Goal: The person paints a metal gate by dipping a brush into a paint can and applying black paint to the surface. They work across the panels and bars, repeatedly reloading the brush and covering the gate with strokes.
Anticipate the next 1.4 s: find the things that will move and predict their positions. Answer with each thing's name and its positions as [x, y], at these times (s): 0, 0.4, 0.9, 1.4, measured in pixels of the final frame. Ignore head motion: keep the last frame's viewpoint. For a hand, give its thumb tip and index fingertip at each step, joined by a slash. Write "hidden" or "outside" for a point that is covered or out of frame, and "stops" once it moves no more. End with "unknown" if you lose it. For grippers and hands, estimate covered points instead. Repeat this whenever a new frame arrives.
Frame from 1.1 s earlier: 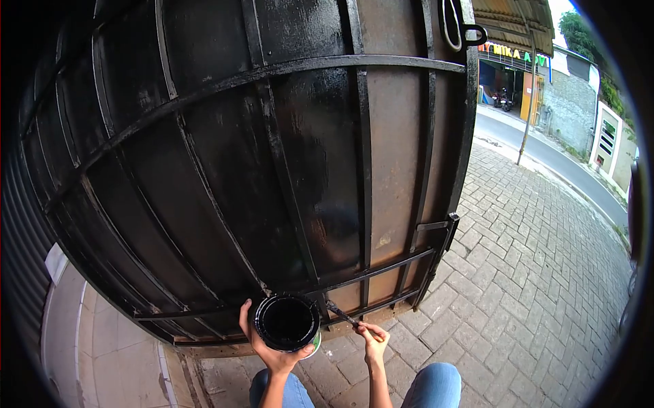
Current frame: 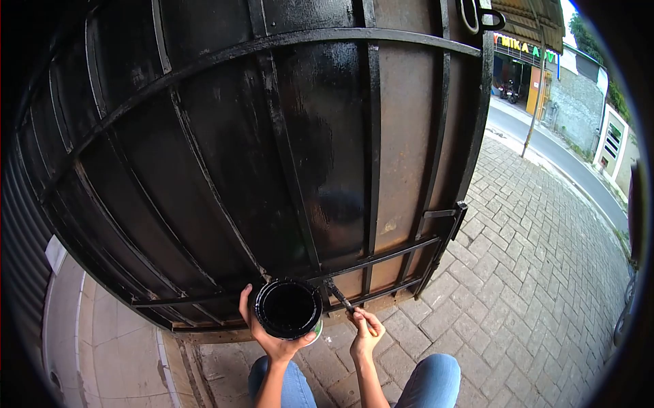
small paintbrush: [343, 300] [341, 302] [362, 300] [343, 269]
right hand: [356, 313]/[356, 311] [351, 312]/[351, 310] [376, 315]/[376, 312] [341, 274]/[345, 267]

